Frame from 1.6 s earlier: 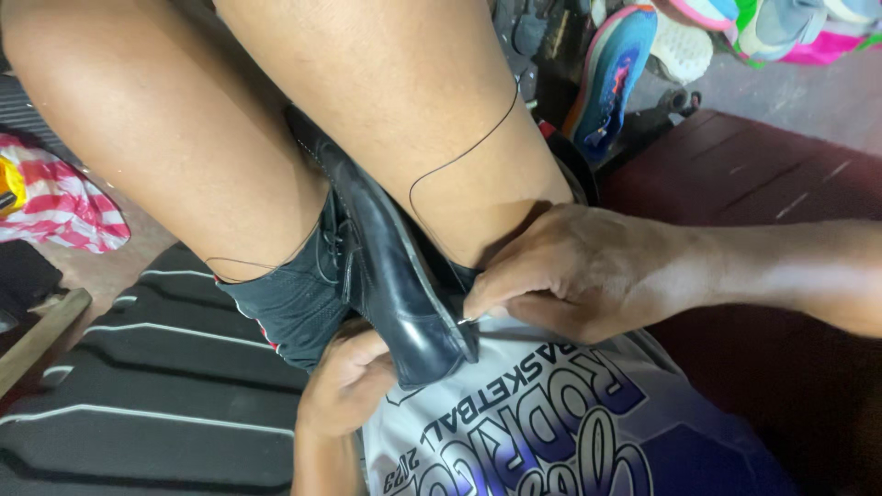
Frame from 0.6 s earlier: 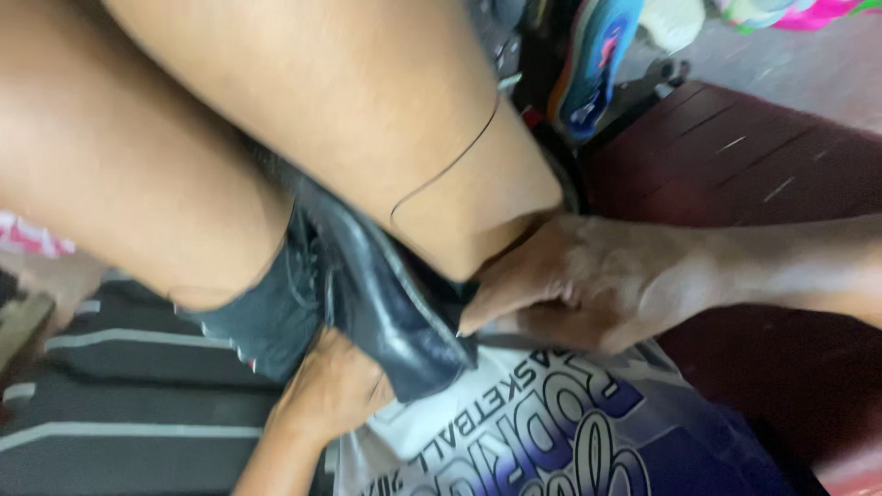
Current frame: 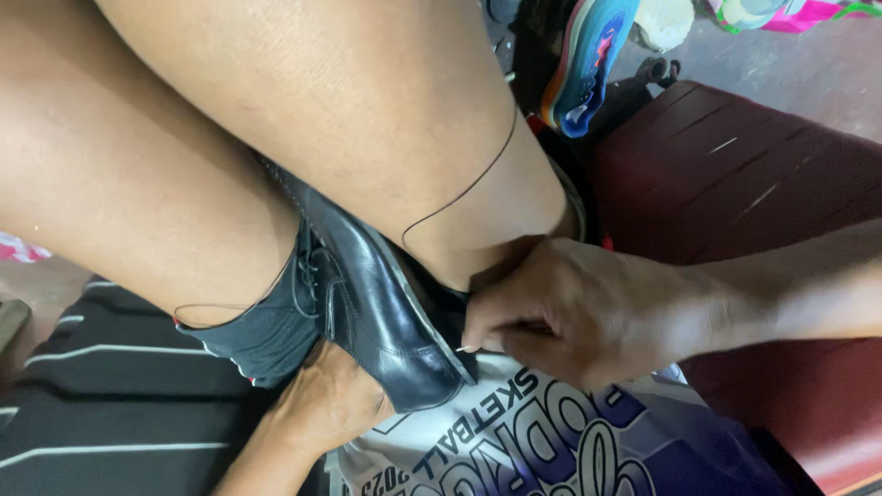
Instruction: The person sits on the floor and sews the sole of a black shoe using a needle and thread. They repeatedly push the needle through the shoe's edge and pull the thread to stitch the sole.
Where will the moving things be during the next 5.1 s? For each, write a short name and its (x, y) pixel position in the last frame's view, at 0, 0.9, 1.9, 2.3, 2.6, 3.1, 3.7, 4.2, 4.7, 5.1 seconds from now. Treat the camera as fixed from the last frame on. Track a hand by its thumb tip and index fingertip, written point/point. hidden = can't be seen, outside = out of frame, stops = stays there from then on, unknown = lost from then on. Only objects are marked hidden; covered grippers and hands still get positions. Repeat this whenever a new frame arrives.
black leather shoe: (372, 299) (385, 297) (381, 297) (370, 286) (363, 292) (366, 291) (373, 281) stops
black thread: (448, 204) (459, 216) (455, 212) (450, 196) (448, 191) (442, 179) (450, 187) (442, 177) (441, 172) (472, 204)
left hand: (391, 384)/(391, 365) (405, 387)/(405, 360) (407, 385)/(411, 363) (297, 405)/(320, 397) (249, 409)/(238, 401) (371, 377)/(364, 369) (391, 360)/(403, 347) (402, 353)/(407, 345) (392, 360)/(404, 357) (401, 360)/(408, 357)
right hand: (510, 346)/(475, 348) (490, 357)/(472, 345) (481, 358)/(487, 354) (482, 348)/(485, 341) (475, 348)/(480, 339) (481, 344)/(480, 337) (482, 357)/(468, 351) (507, 344)/(496, 338) (490, 361)/(480, 337) (480, 361)/(518, 319)

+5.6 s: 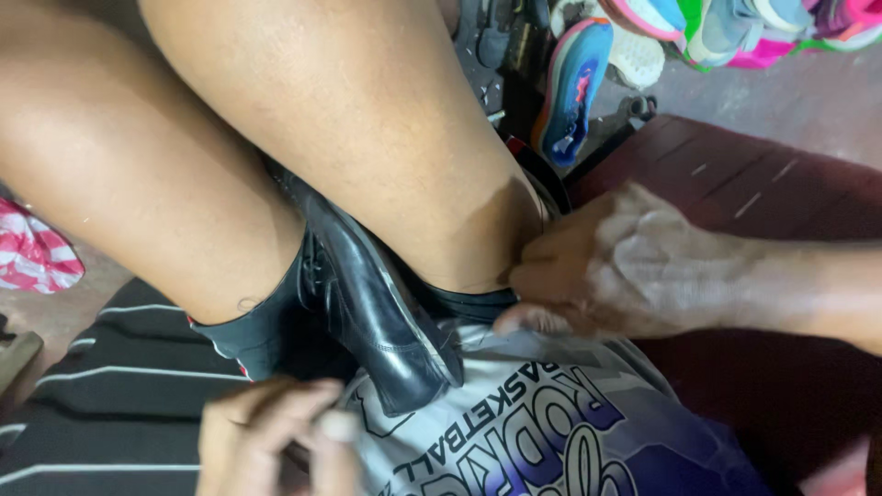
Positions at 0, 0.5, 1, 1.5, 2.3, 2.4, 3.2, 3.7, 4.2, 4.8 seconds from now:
black leather shoe: (368, 292) (348, 289) (346, 287) (357, 287) (339, 265) (338, 268) (367, 283) (366, 279) (318, 209) (284, 201)
sewing awl needle: (513, 300) (491, 342) (487, 330) (476, 352) hidden hidden hidden (484, 304) (499, 253) (457, 271)
black thread: (475, 320) (464, 359) (467, 350) (442, 360) (467, 257) (459, 260) (481, 210) (491, 183) (474, 153) (475, 179)
left hand: (362, 393)/(343, 371) (446, 350)/(432, 343) (469, 378)/(450, 352) (408, 377)/(397, 331) (473, 389)/(387, 283) (471, 386)/(387, 279) (353, 379)/(348, 354) (420, 361)/(413, 347) (417, 325)/(420, 311) (341, 332)/(337, 317)
right hand: (515, 326)/(548, 288) (506, 391)/(543, 339) (496, 370)/(555, 317) (471, 389)/(473, 351) (518, 251)/(504, 231) (509, 286)/(486, 266) (489, 335)/(437, 287) (455, 416)/(397, 255) (476, 381)/(427, 260) (409, 353)/(382, 222)

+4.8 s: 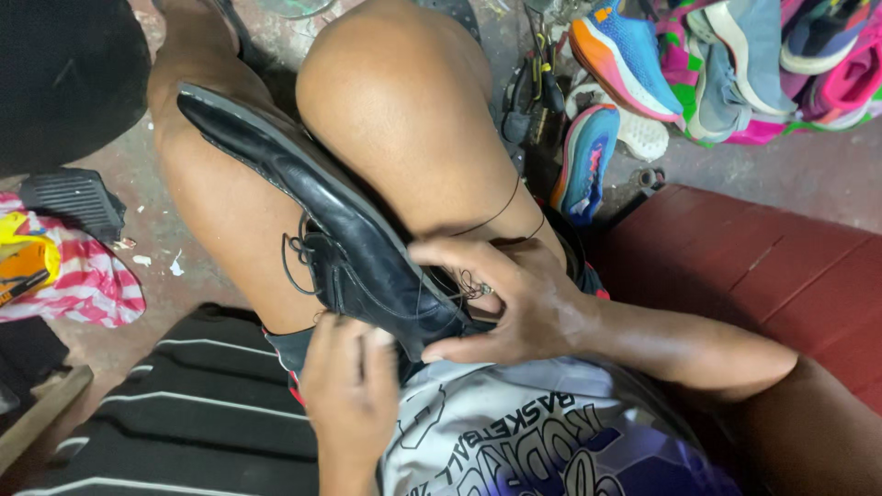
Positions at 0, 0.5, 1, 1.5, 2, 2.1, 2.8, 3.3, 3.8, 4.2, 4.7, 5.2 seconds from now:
black leather shoe: (345, 227) (342, 233) (338, 233) (330, 243) (325, 246) (327, 243) (320, 230) (318, 236) (336, 237) (320, 235) (307, 236) (309, 231)
sewing awl needle: (477, 289) (477, 287) (481, 269) hidden hidden hidden (553, 227) (492, 252) (487, 213) (490, 225) (397, 366) (407, 346)
black thread: (493, 216) (493, 207) (493, 194) (486, 249) (500, 259) (491, 248) (495, 260) (512, 186) (520, 179) (452, 271) (515, 237) (529, 227)
left hand: (376, 342)/(373, 329) (259, 355)/(248, 372) (418, 309)/(408, 312) (411, 331)/(404, 316) (407, 318)/(401, 320) (406, 315)/(400, 318) (406, 320)/(400, 303) (416, 320)/(410, 306) (400, 337)/(396, 290) (361, 351)/(349, 281) (351, 387)/(350, 284) (362, 378)/(341, 285)
right hand: (435, 359)/(418, 247) (432, 356)/(411, 238) (459, 346)/(423, 218) (516, 319)/(456, 199) (671, 73)/(673, 68) (665, 84)/(681, 73) (513, 250)/(524, 251) (472, 272)/(493, 292) (469, 246)/(483, 262) (509, 243)/(481, 236) (470, 368)/(416, 343) (472, 357)/(422, 332)

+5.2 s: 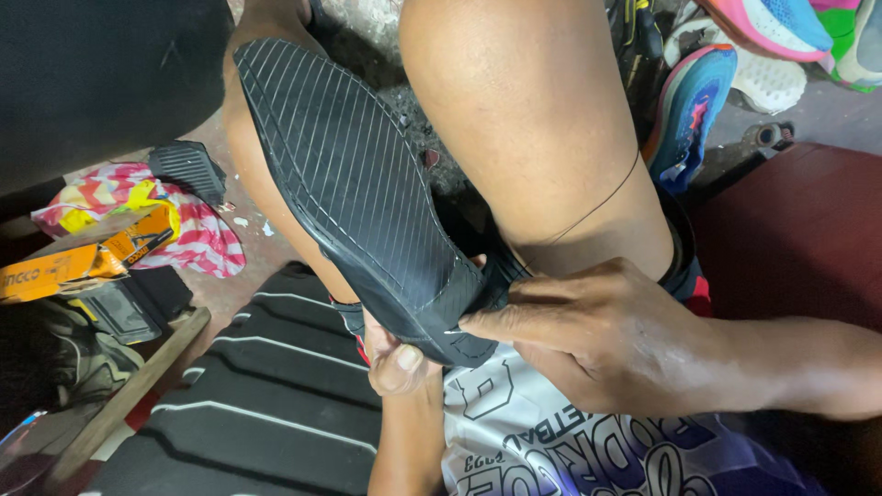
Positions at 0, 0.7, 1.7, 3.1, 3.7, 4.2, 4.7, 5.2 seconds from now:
black leather shoe: (361, 207) (401, 248) (441, 284) (453, 281) stops
sewing awl needle: (456, 331) (489, 350) (514, 338) (517, 335) (520, 338) (513, 340) (504, 333) (517, 338)
black thread: (595, 209) (573, 211) (572, 217) (593, 220) (601, 223) (600, 235) (597, 229) (614, 226)
left hand: (411, 354)/(392, 262) (453, 386)/(449, 332) (479, 355)/(471, 336) (463, 378)/(455, 365) (462, 382)/(454, 378) (457, 380)/(461, 370) (454, 374)/(455, 372) (466, 376)/(468, 366)
right hand: (523, 345)/(472, 318) (551, 359)/(500, 341) (558, 335)/(526, 335) (555, 335)/(545, 333) (555, 343)/(531, 329) (547, 348)/(520, 339) (532, 343)/(514, 328) (540, 337)/(539, 333)

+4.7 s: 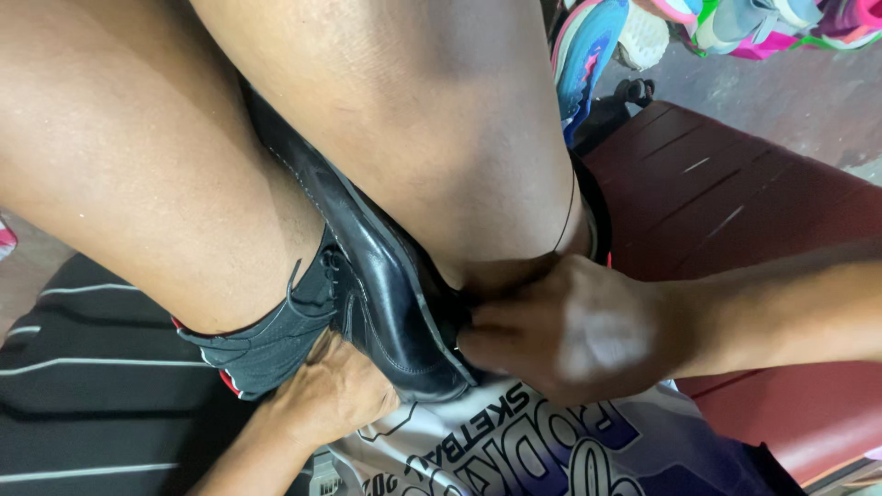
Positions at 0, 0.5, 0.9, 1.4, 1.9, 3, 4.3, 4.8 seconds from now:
black leather shoe: (369, 262) (375, 264) (379, 256) (371, 258) (375, 262) (352, 253) (349, 253) (360, 231)
sewing awl needle: (459, 349) (463, 343) (473, 337) (464, 331) (471, 341) (451, 336) (539, 291) (514, 314)
black thread: (566, 220) (571, 212) (572, 210) (560, 199) (560, 196) (534, 209) (492, 283) (464, 324)
left hand: (375, 371)/(377, 369) (390, 373)/(392, 362) (279, 403)/(300, 408) (365, 376)/(354, 350) (326, 365)/(350, 350) (392, 342)/(399, 331) (474, 380)/(442, 343) (435, 340)/(428, 322)
right hand: (491, 356)/(472, 343) (488, 339)/(490, 337) (494, 337)/(492, 336) (487, 333)/(485, 329) (498, 336)/(488, 340) (515, 332)/(481, 325) (534, 327)/(571, 289) (518, 403)/(478, 321)

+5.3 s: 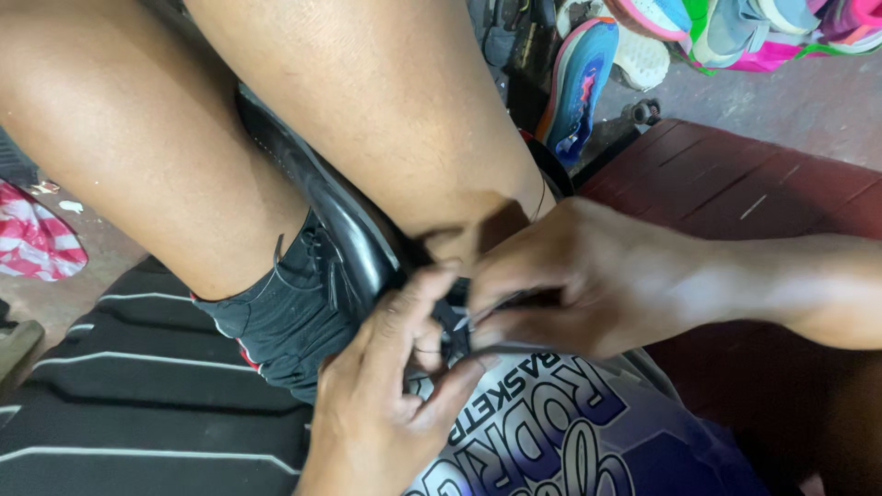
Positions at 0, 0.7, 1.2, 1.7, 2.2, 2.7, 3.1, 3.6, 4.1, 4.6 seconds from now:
black leather shoe: (351, 234) (348, 236) (360, 231) (378, 247) (368, 255) (374, 248) (367, 253) (374, 253) (378, 257) (384, 266)
sewing awl needle: (475, 317) hidden hidden (483, 301) (468, 315) (468, 306) (463, 307) (464, 316) (526, 271) (448, 302)
black thread: (462, 320) (511, 238) (533, 208) (526, 216) (528, 228) (536, 221) (525, 224) (549, 210) (542, 209) (532, 207)
left hand: (481, 357)/(442, 265) (492, 368)/(406, 240) (409, 355)/(395, 308) (404, 342)/(394, 344) (358, 357)/(354, 354) (237, 389)/(226, 393) (390, 356)/(374, 338) (389, 337)/(367, 363) (399, 352)/(390, 349) (402, 356)/(382, 372)
right hand: (496, 342)/(502, 330) (587, 279)/(543, 220) (499, 305)/(443, 259) (458, 374)/(432, 247) (436, 387)/(411, 240) (446, 381)/(415, 241) (451, 378)/(431, 228) (468, 367)/(461, 287) (505, 286)/(528, 298) (444, 318)/(486, 319)

